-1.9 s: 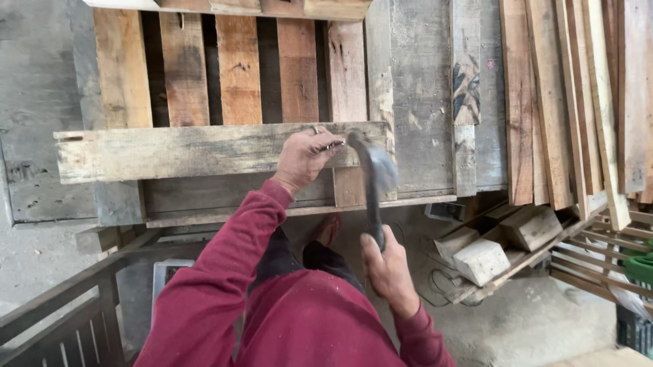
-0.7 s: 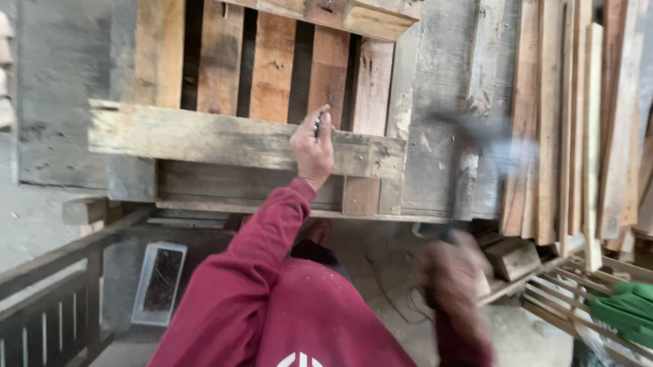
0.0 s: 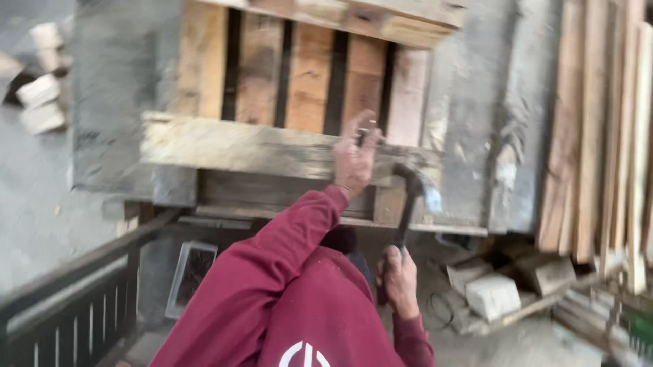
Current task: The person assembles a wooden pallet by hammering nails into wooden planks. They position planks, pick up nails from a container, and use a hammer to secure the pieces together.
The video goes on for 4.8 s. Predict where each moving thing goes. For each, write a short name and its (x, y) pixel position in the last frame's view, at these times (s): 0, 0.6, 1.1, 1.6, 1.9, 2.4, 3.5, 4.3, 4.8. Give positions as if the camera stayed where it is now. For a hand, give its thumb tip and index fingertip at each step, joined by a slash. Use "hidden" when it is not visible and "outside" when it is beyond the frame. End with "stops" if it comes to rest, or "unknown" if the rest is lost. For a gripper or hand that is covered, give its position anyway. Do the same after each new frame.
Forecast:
claw hammer with black grip: (407, 216) (281, 191) (250, 176) (239, 172) (233, 164) (234, 158) (236, 173) (227, 216) (230, 207)
small bunch of nails: (362, 134) (137, 208) (103, 160) (91, 149) (109, 142) (122, 139) (76, 135) hidden hidden
left hand: (375, 136)/(373, 124) (144, 192)/(148, 186) (108, 145)/(105, 141) (106, 137)/(111, 130) (126, 134)/(122, 126) (140, 137)/(133, 129) (76, 120)/(86, 132) (89, 122)/(98, 132) (88, 124)/(100, 136)
right hand: (394, 248)/(387, 255) (296, 230)/(301, 231) (269, 217)/(275, 216) (255, 206)/(264, 210) (253, 203)/(261, 206) (251, 201)/(261, 200) (259, 209)/(267, 198) (257, 204)/(261, 191) (262, 226)/(262, 210)

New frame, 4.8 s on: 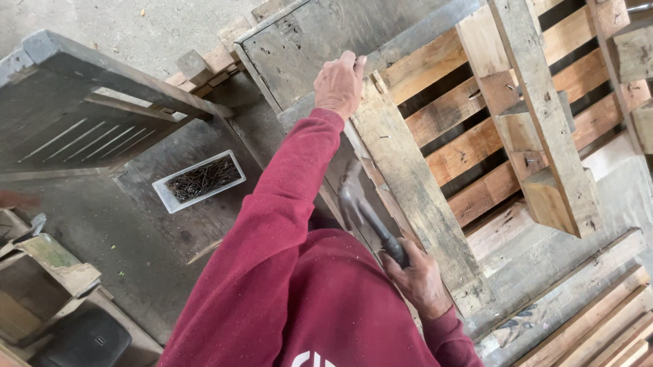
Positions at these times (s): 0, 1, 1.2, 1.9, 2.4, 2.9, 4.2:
claw hammer with black grip: (371, 216) (368, 190) (350, 215) (358, 200) (351, 213) (335, 213) (471, 176)
right hand: (384, 259)/(391, 245) (390, 235)/(404, 217) (379, 245)/(391, 225) (369, 245)/(383, 228) (391, 238)/(402, 221) (374, 230)/(385, 212) (434, 247)/(435, 230)

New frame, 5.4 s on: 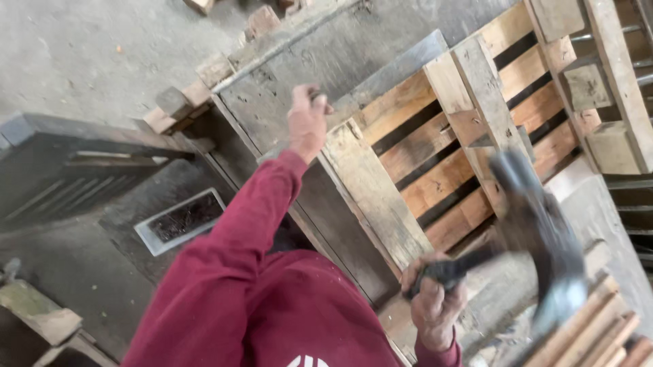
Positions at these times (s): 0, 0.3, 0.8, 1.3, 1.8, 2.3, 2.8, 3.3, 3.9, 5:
claw hammer with black grip: (495, 248) (386, 215) (396, 210) (411, 205) (410, 197) (410, 195) (387, 204) (373, 207) (446, 277) (415, 306)
small bunch of nails: hidden (332, 148) (357, 136) (356, 141) (333, 119) (325, 121) (315, 120) (315, 113) (382, 214) (427, 253)
left hand: (321, 99)/(319, 93) (329, 124)/(331, 125) (368, 140)/(366, 134) (369, 139)/(369, 133) (338, 116)/(332, 130) (331, 114)/(327, 124) (321, 115)/(315, 118) (323, 116)/(317, 105) (387, 196)/(393, 197) (434, 256)/(435, 257)
right hand: (426, 285)/(423, 264) (380, 258)/(378, 262) (387, 250)/(384, 253) (407, 251)/(400, 245) (416, 243)/(407, 238) (406, 250)/(398, 246) (390, 248)/(387, 248) (370, 256)/(368, 259) (412, 323)/(407, 315) (387, 335)/(378, 338)

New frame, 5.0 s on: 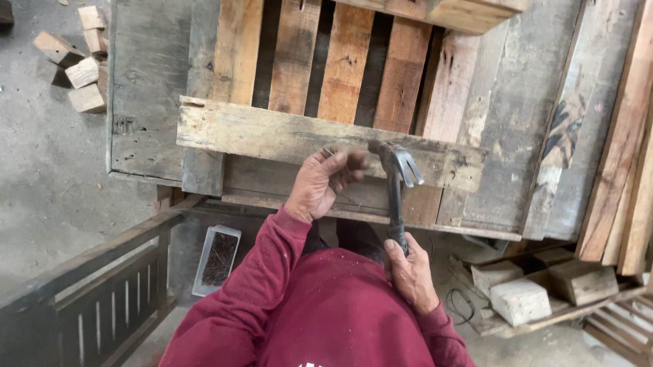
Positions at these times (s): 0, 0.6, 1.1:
claw hammer with black grip: (395, 194) (399, 196) (477, 231)
small bunch of nails: (333, 158) (347, 136) (331, 100)
left hand: (339, 155)/(343, 153) (367, 143)/(366, 133) (345, 95)/(347, 96)
right hand: (388, 239)/(388, 245) (384, 243)/(385, 243) (419, 255)/(399, 249)

